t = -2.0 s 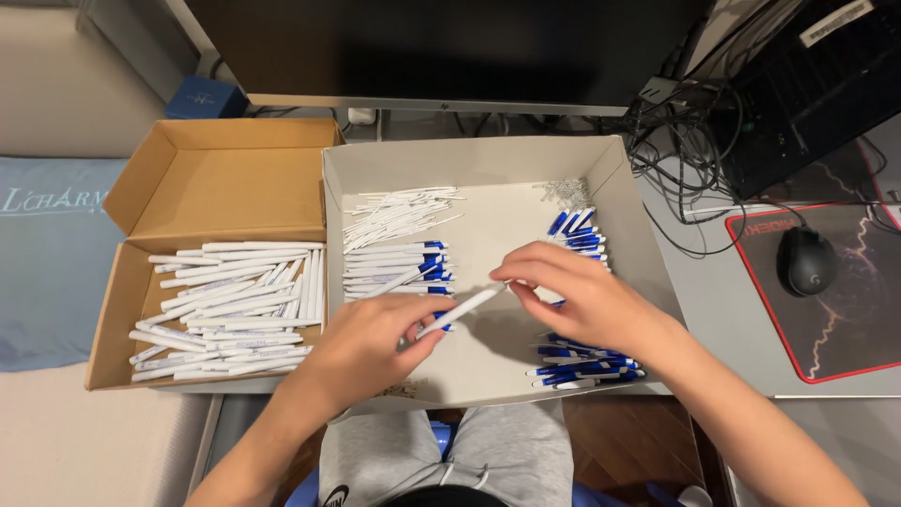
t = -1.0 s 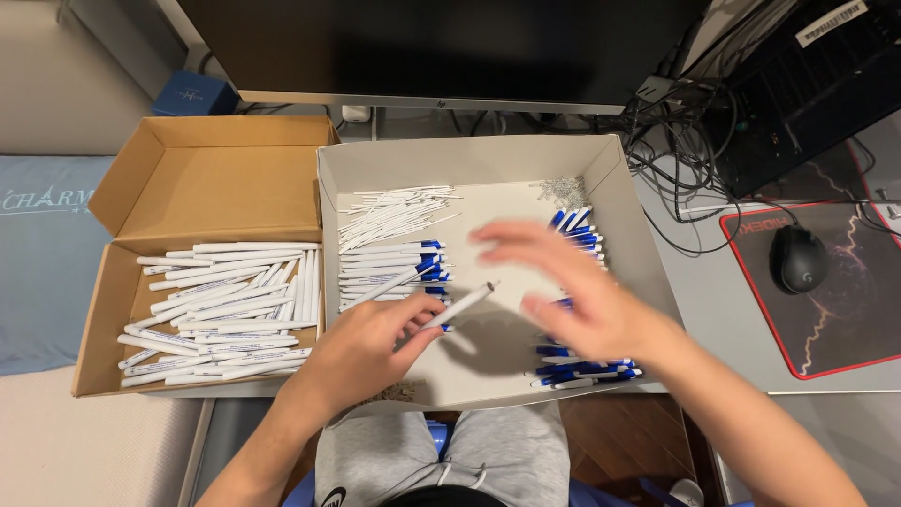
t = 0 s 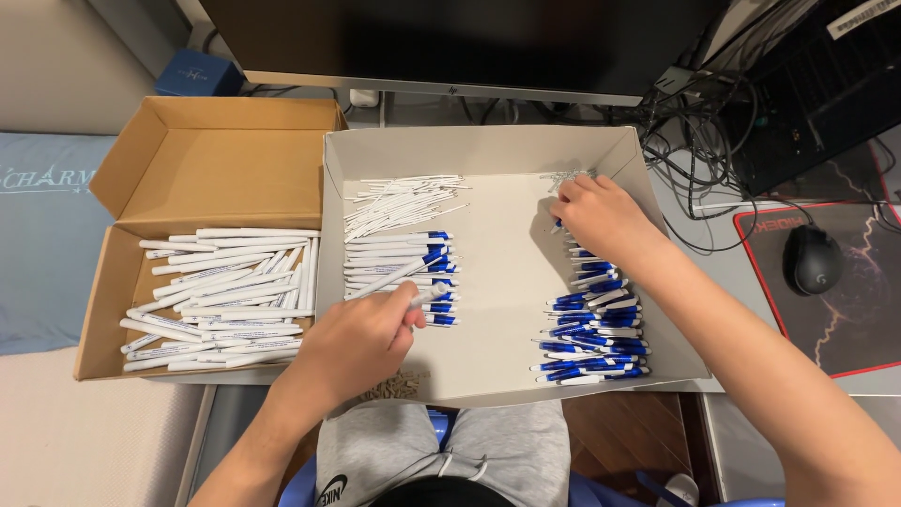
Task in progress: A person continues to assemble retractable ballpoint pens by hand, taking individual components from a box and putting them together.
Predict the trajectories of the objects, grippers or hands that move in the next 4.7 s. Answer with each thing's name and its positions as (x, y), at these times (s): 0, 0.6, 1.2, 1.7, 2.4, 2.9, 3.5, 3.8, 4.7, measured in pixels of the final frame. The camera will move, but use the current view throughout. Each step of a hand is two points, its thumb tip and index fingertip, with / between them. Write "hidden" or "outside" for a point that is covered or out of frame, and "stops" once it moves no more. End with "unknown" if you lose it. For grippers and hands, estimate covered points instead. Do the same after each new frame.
white pen barrel: (422, 297) (426, 321) (431, 325) (436, 290) (460, 310) (466, 321) (472, 331) (475, 336) (461, 323)
blue pen top with white clip: (558, 223) (533, 219) (529, 237) (504, 283) (481, 303) stops
left hand: (399, 321)/(411, 312) (385, 327)/(395, 340) (387, 334)/(399, 338) (432, 306)/(423, 313) (445, 308)/(443, 322) (448, 314)/(454, 316) (446, 320)/(458, 314) (445, 319)/(457, 320) (469, 320)/(459, 322)
right hand: (566, 216)/(563, 214) (537, 222)/(539, 219) (529, 245)/(523, 239) (504, 293)/(494, 277) (484, 315)/(474, 304) (489, 321)/(476, 309) (482, 323)/(472, 309) (480, 325)/(472, 311) (482, 322)/(481, 309)

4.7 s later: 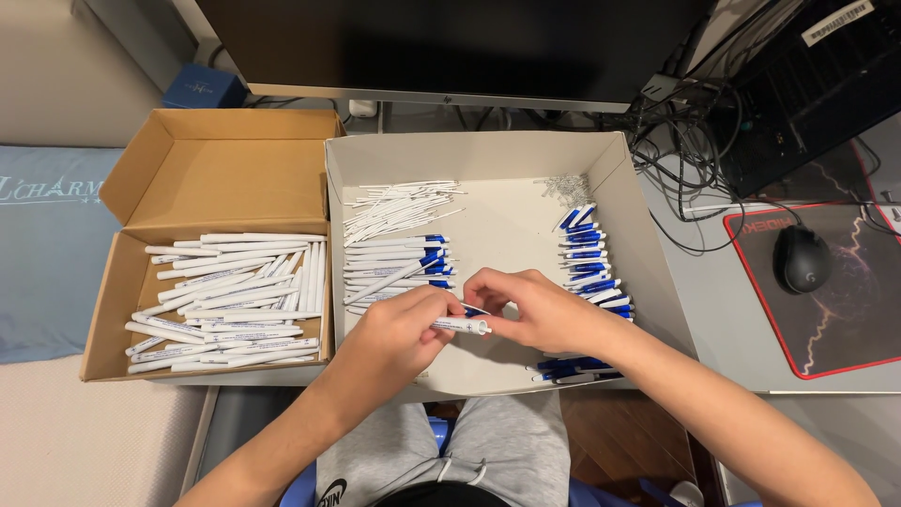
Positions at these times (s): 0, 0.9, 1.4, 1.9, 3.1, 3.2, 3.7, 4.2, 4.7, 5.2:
white pen barrel: (453, 325) (439, 309) (427, 301) (437, 308) (447, 276) (443, 273) (446, 272) (445, 273) (448, 284) (459, 308)
blue pen top with white clip: (476, 310) (480, 301) (480, 298) (483, 295) (504, 263) (504, 260) (504, 263) (506, 261) (504, 279) (510, 309)
left hand: (461, 323)/(451, 325) (455, 310)/(427, 338) (454, 316)/(411, 346) (458, 309)/(436, 338) (434, 287)/(450, 287) (432, 277)/(446, 272) (435, 277)/(446, 272) (430, 277)/(444, 273) (441, 289)/(451, 283) (451, 311)/(468, 304)
right hand: (474, 325)/(473, 313) (476, 310)/(465, 303) (476, 310)/(473, 296) (479, 303)/(467, 297) (502, 270)/(491, 258) (505, 267)/(491, 253) (502, 269)/(488, 262) (505, 267)/(488, 258) (492, 284)/(480, 277) (509, 319)/(490, 298)

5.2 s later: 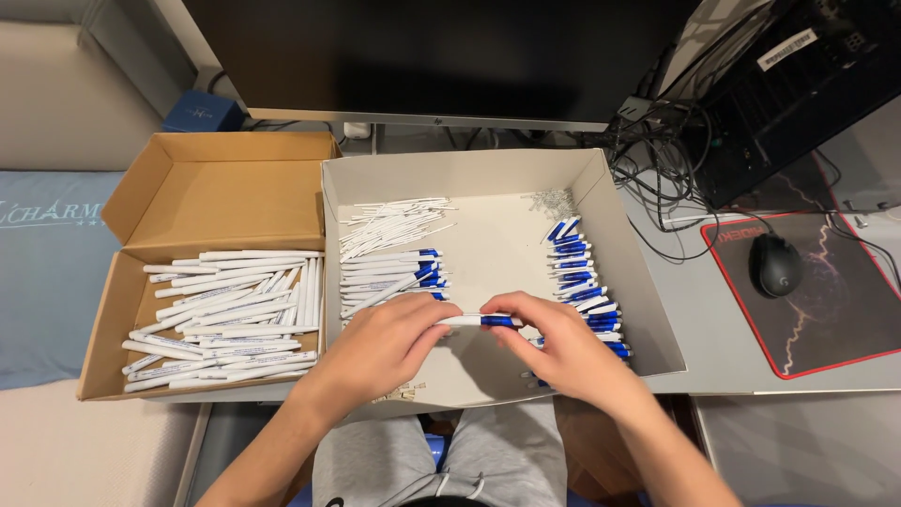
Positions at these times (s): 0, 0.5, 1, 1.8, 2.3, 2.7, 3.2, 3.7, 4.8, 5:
white pen barrel: (450, 321) (451, 338) (451, 344) stops
blue pen top with white clip: (500, 321) (495, 333) (492, 340) (493, 343) stops
left hand: (443, 324)/(459, 317) (442, 348)/(454, 333) (443, 355)/(450, 345) (441, 356)/(449, 346) stops
right hand: (499, 330)/(480, 311) (493, 334)/(482, 324) (490, 337)/(484, 346) (487, 355)/(482, 344) (485, 353)/(483, 347) (483, 355)/(481, 351) (485, 349)/(485, 359) (482, 361)/(485, 350) (483, 354)/(485, 355) (481, 359)/(480, 347)

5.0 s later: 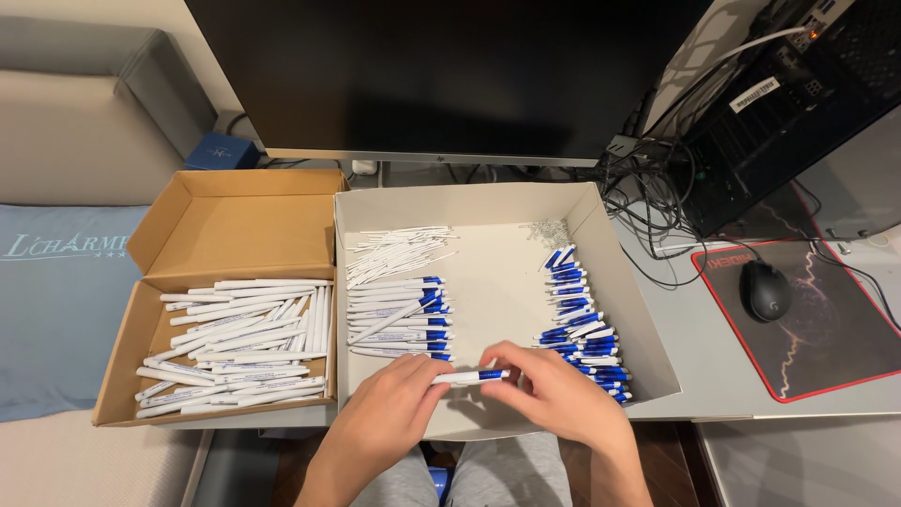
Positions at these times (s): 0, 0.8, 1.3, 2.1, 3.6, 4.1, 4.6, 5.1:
white pen barrel: (450, 377) (452, 380) (454, 371) (403, 278) hidden hidden hidden hidden
blue pen top with white clip: (493, 375) (496, 375) (495, 368) (431, 275) hidden hidden hidden hidden
left hand: (445, 387)/(450, 379) (445, 389)/(449, 386) (450, 380)/(450, 383) (384, 288)/(381, 297) (361, 306)/(377, 297) (367, 307)/(382, 297) (365, 293)/(379, 291) (411, 237)/(417, 241)
right hand: (484, 386)/(483, 374) (488, 382)/(485, 379) (493, 372)/(488, 379) (497, 347)/(492, 358) (563, 218)/(564, 231) (564, 227)/(577, 230) (570, 225)/(585, 230) (559, 252)/(562, 257)

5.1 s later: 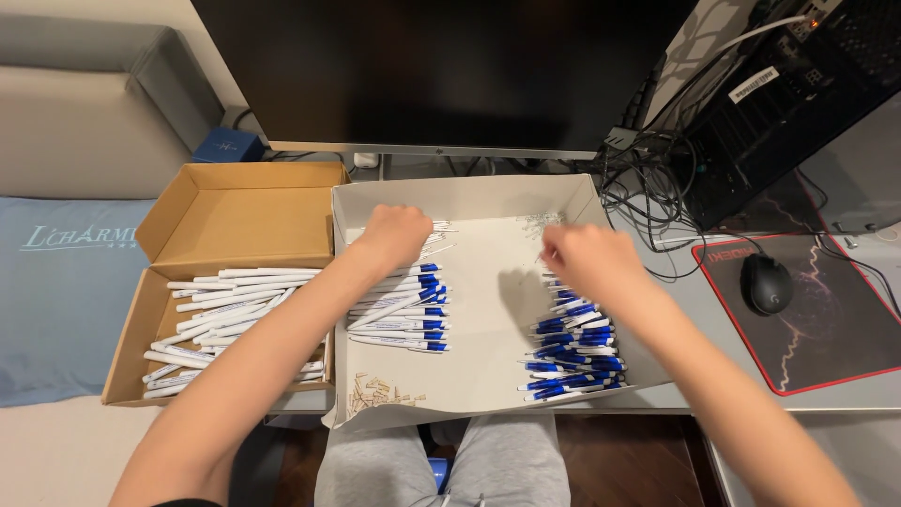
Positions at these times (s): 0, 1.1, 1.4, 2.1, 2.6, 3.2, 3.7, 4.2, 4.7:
thin white ink refill: hidden (423, 253) (449, 335) (458, 353) (461, 358) (460, 367) stops
small metal spring: hidden hidden hidden (485, 346) (488, 354) (482, 367) (485, 363) (478, 369) (485, 366)
left hand: (408, 238)/(414, 243) (447, 260)/(443, 250) (436, 343)/(440, 341) (441, 360)/(445, 361) (444, 365)/(450, 365) (444, 369)/(454, 375) (445, 370)/(452, 372) (447, 373)/(449, 379) (451, 372)/(456, 371)
right hand: (554, 255)/(557, 261) (538, 319)/(525, 314) (504, 340)/(500, 326) (497, 354)/(493, 357) (493, 359)/(489, 360) (486, 367)/(483, 374) (484, 371)/(475, 365) (483, 372)/(484, 378) (478, 378)/(479, 375)

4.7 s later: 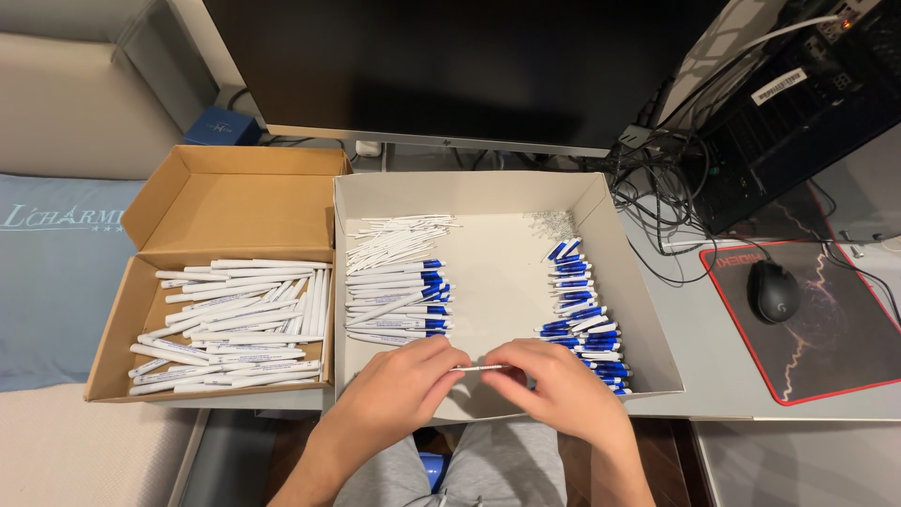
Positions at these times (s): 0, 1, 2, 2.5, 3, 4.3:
thin white ink refill: (472, 368) (399, 339) (390, 347) (481, 333) (500, 324) (502, 355)
small metal spring: (493, 368) (406, 359) (371, 338) (475, 321) (491, 312) (475, 349)
white pen barrel: hidden hidden hidden hidden (265, 308) (392, 358)
left hand: (458, 373)/(463, 371) (401, 349)/(397, 338) (401, 356)/(383, 345) (251, 320)/(255, 308) (252, 314)/(253, 306) (394, 368)/(383, 359)
right hand: (486, 379)/(486, 376) (483, 394)/(479, 385) (408, 367)/(397, 363) (485, 350)/(480, 357) (509, 339)/(501, 345) (530, 364)/(520, 362)

